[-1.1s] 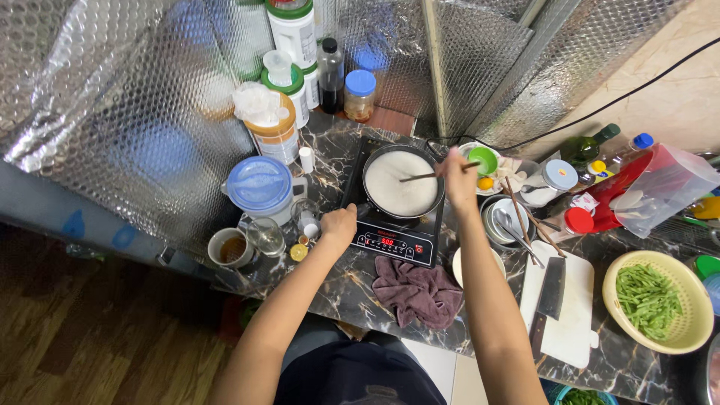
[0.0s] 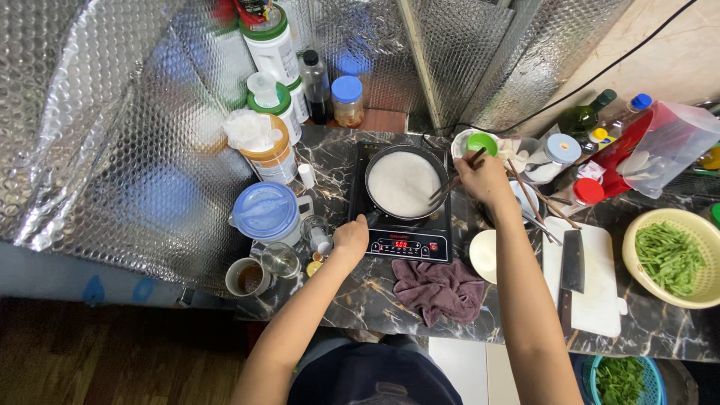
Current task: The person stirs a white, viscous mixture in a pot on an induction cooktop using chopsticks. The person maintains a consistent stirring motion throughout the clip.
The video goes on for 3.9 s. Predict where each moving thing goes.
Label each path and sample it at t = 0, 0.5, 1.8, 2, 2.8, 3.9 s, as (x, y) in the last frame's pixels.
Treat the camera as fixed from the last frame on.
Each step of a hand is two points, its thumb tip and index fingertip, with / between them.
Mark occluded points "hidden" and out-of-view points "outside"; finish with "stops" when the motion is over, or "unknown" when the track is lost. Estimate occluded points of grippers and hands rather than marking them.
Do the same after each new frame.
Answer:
pair of dark wooden chopsticks: (456, 178) (437, 183) (420, 199) (415, 189) (442, 174) (430, 190)
right hand: (459, 163)/(461, 170) (436, 178)/(439, 179) (414, 199)/(417, 198) (411, 196)/(413, 192) (445, 167)/(447, 167) (423, 189)/(427, 190)

